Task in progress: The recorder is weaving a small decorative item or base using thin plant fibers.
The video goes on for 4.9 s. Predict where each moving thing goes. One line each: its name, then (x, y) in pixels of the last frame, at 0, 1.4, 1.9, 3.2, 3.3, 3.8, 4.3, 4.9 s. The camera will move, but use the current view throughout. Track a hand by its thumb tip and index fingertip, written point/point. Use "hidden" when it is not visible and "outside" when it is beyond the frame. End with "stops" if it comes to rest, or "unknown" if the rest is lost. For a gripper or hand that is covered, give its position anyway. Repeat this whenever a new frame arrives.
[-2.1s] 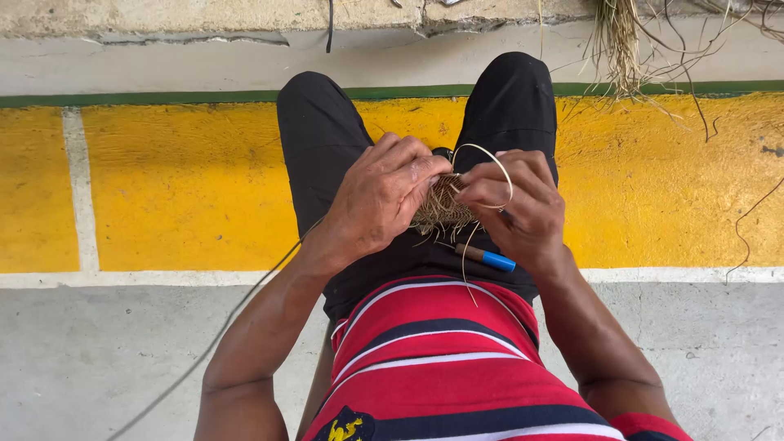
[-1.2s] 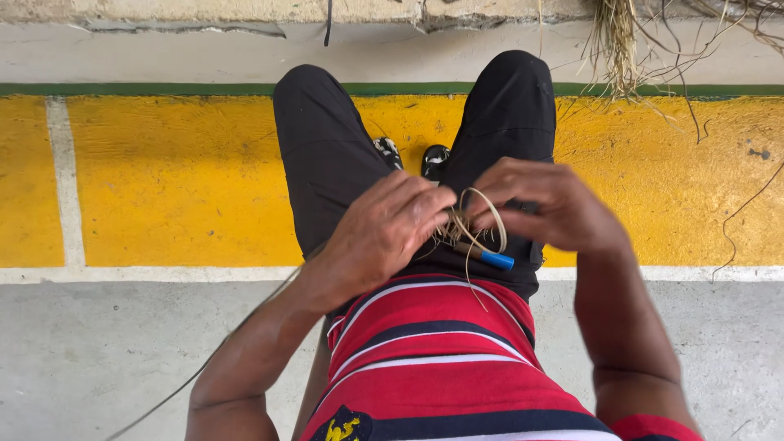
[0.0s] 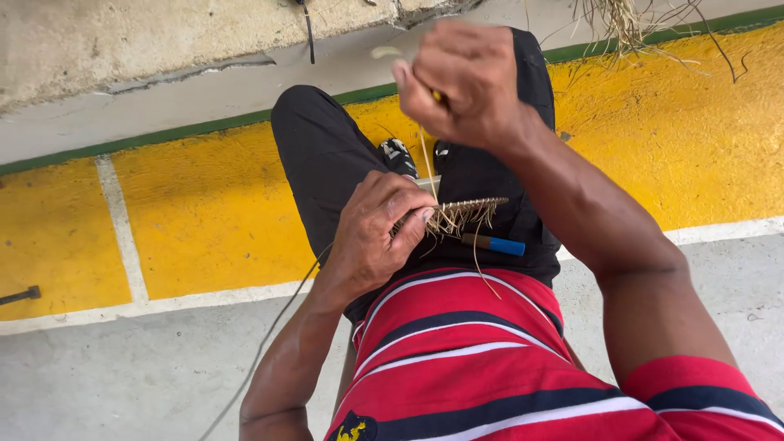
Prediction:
oval woven fiber base: (443, 213) (404, 183) (406, 173) (394, 176) (396, 177) (433, 195) (440, 175) (425, 180)
thin pale fiber strand: (426, 157) (453, 83) (453, 77) (462, 101) (457, 82) (446, 83) (478, 57) (467, 67)
long dark fiber strand: (270, 333) hidden hidden hidden hidden hidden hidden (354, 279)
left hand: (429, 214)/(430, 204) (412, 212)/(390, 220) (423, 198)/(397, 194) (409, 200)/(384, 196) (414, 203)/(390, 198) (430, 194)/(425, 179) (431, 163)/(428, 155) (421, 141)/(440, 127)
right hand: (409, 66)/(449, 91) (432, 208)/(445, 192) (432, 195)/(444, 183) (437, 204)/(444, 187) (441, 201)/(447, 184) (467, 186)/(468, 171) (473, 112)/(484, 129) (467, 157)/(476, 137)

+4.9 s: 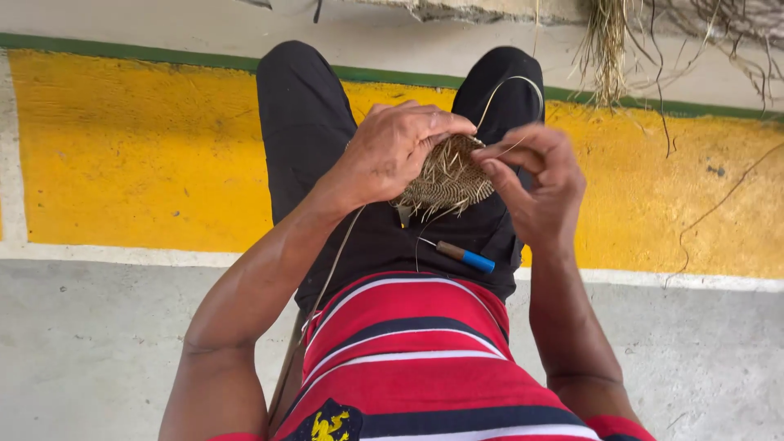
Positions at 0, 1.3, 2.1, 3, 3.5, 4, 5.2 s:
thin pale fiber strand: (519, 77) (517, 115) (504, 159) (472, 119) (510, 61) (508, 94) (485, 156)
left hand: (448, 134)/(470, 127) (447, 141)/(474, 131) (445, 151)/(476, 140) (455, 133)/(464, 132) (452, 130)/(467, 125) (452, 127)/(467, 122) (453, 139)/(467, 138)
right hand: (489, 163)/(505, 146) (469, 151)/(480, 149) (472, 136)/(472, 129) (492, 55)/(508, 83) (500, 149)/(508, 134) (467, 149)/(478, 142) (482, 115)/(475, 112)

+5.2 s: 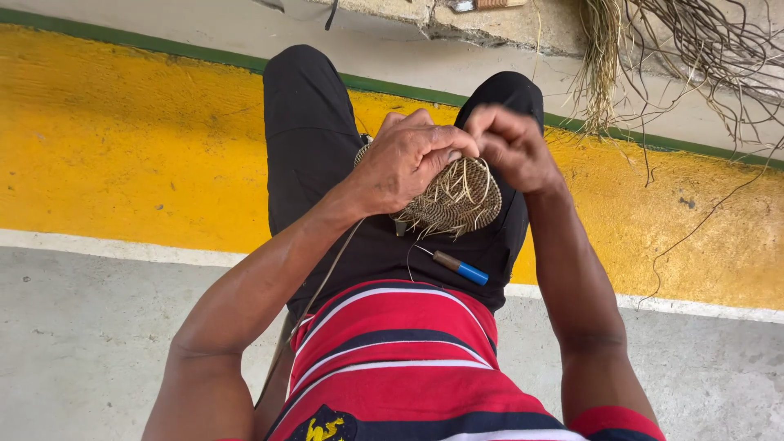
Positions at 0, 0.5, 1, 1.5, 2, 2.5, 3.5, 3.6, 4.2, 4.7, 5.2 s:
oval woven fiber base: (439, 192) (442, 193) (443, 197) (443, 196) (440, 197) (434, 203) (437, 206) (439, 205) (440, 208) (442, 205) (439, 200)
thin pale fiber strand: (485, 174) (491, 177) (485, 183) (465, 134) (478, 128) (521, 137) (504, 165) (497, 182) (495, 118) (471, 159) (506, 152)
long dark fiber strand: (333, 267) (334, 269) (341, 275) (339, 273) (346, 267) stops
left hand: (460, 156)/(474, 155) (463, 159)/(479, 153) (460, 164)/(481, 157) (453, 151)/(449, 147) (451, 152)/(452, 149) (468, 162)/(475, 159) (454, 168)/(473, 159) (452, 178)/(475, 171) (455, 184)/(473, 180) (455, 173)/(452, 170) (456, 159)/(466, 153)
right hand: (485, 135)/(479, 131) (480, 150)/(473, 143) (475, 160)/(466, 154) (473, 128)/(462, 128) (504, 73)/(508, 91) (484, 184)/(489, 176) (461, 180)/(468, 169) (483, 187)/(488, 177) (534, 91)/(525, 103) (485, 114)/(507, 145) (544, 189)/(529, 183)

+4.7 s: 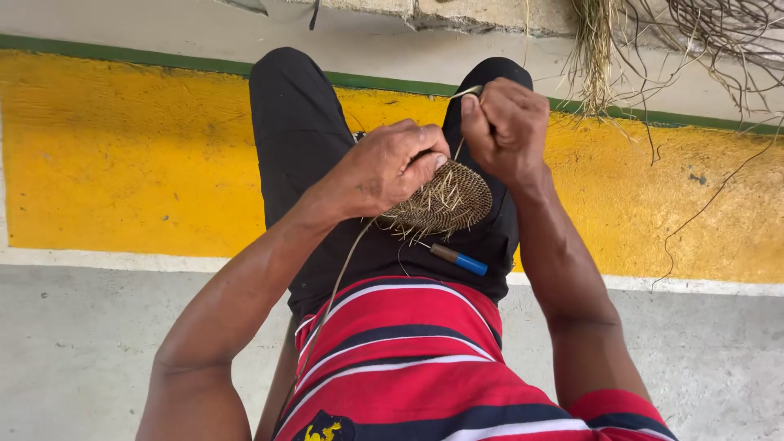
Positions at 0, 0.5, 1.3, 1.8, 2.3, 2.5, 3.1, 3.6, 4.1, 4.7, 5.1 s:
oval woven fiber base: (431, 196) (429, 191) (426, 193) (425, 193) (425, 197) (436, 198) (439, 196) (442, 197) (430, 221) (414, 199) (413, 206)
thin pale fiber strand: (461, 146) (491, 137) (487, 131) (486, 132) (467, 152) (464, 176) (458, 109) (441, 146) (431, 185) (458, 125) (442, 131)
long dark fiber strand: (343, 267) (340, 265) (338, 266) (339, 267) (338, 268) (334, 269) (340, 269) (345, 268) (289, 373) (250, 407) (143, 287)
left hand: (442, 162)/(439, 159) (444, 147)/(453, 139) (435, 157)/(454, 142) (438, 153)/(455, 140) (435, 156)/(450, 142) (443, 166)/(459, 154) (441, 160)/(454, 155) (438, 165)/(437, 159) (413, 248)/(424, 226) (386, 217)/(394, 226) (388, 182)/(359, 204)
right hand: (471, 98)/(497, 129) (532, 174)/(518, 168) (456, 166)/(466, 158) (454, 160)/(463, 156) (447, 171)/(450, 158) (460, 148)/(451, 137) (464, 129)/(451, 111) (451, 96)/(466, 117) (470, 262)/(476, 226) (446, 205)/(449, 195) (437, 212)/(432, 201)

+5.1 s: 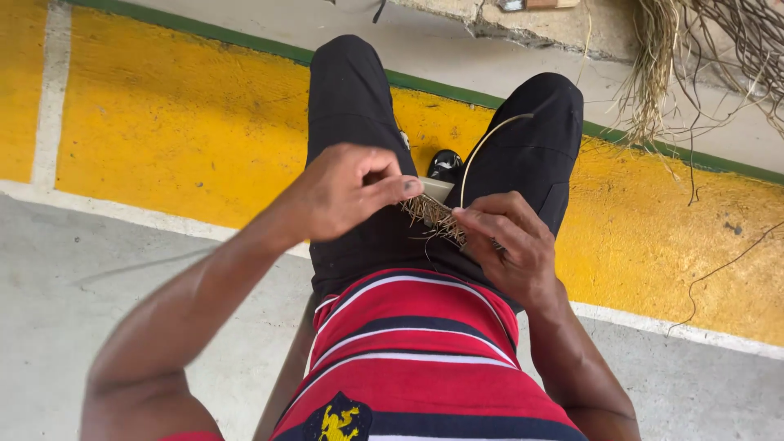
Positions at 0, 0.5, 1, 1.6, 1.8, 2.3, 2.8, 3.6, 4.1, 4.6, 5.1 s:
oval woven fiber base: (439, 214) (442, 216) (449, 214) (461, 203) (459, 202) (498, 137) (476, 180) (476, 189) (474, 193) (476, 206) (486, 216)
thin pale fiber strand: (480, 142) (483, 142) (471, 160) (455, 157) (497, 134) (489, 193) (480, 253) (465, 291) (453, 292) (436, 292) (429, 294)
long dark fiber strand: (165, 260) (208, 173) (264, 318) (385, 204) (419, 171) (451, 73) (495, 74) (585, 115) (594, 108) (617, 117) (631, 130)
left hand: (417, 187)/(385, 205) (423, 194)/(397, 179) (438, 240)/(396, 244) (427, 233)/(411, 212) (404, 187)/(388, 167) (457, 167)/(451, 132) (465, 207)/(473, 182) (480, 222)/(487, 205) (481, 232)/(482, 219) (477, 236)/(478, 224) (475, 239)/(477, 223)
right hand: (463, 224)/(459, 213) (463, 224)/(462, 210) (468, 248)/(477, 236) (477, 232)/(480, 223) (496, 209)/(506, 201) (443, 201)/(448, 178) (491, 160)/(487, 150) (539, 169)/(542, 168) (534, 177)/(529, 165) (536, 187)/(533, 181) (569, 187)/(564, 173)

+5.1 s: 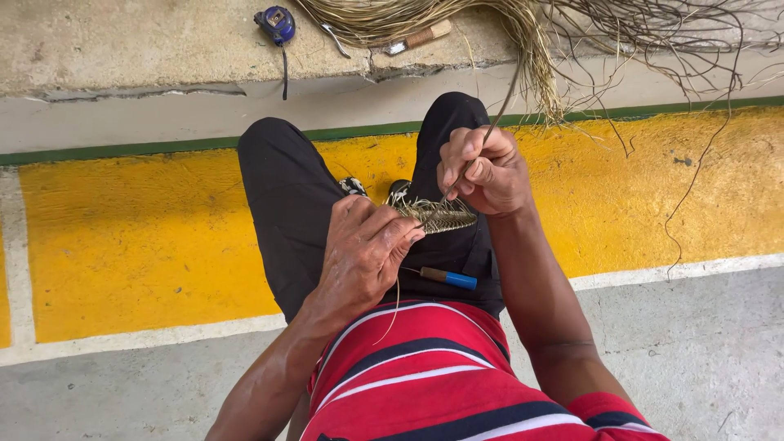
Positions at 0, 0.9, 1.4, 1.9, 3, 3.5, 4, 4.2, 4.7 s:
oval woven fiber base: (423, 216) (404, 199) (408, 203) (395, 198) (401, 188) (403, 185) (407, 193) stops
thin pale fiber strand: (397, 301) (401, 293) (388, 285) (386, 285) (425, 255) (423, 256) (425, 278) (437, 278) (434, 285)
long dark fiber strand: (505, 104) (505, 128) (507, 160) (498, 184) (498, 181) (495, 188) (505, 163) (492, 139) (503, 133)
left hand: (421, 239)/(417, 224) (413, 212)/(400, 204) (411, 205)/(393, 200) (409, 201)/(391, 201) (415, 215)/(392, 203) (414, 216)/(393, 204) (418, 225)/(397, 227) (427, 229)/(402, 243) (414, 226)/(395, 240)
right hand: (478, 167)/(468, 157) (479, 156)/(478, 144) (480, 177)/(481, 169) (475, 198)/(473, 188) (474, 190)/(473, 182) (467, 198)/(466, 190) (492, 182)/(461, 189) (482, 178)/(466, 174) (478, 172)/(467, 148)

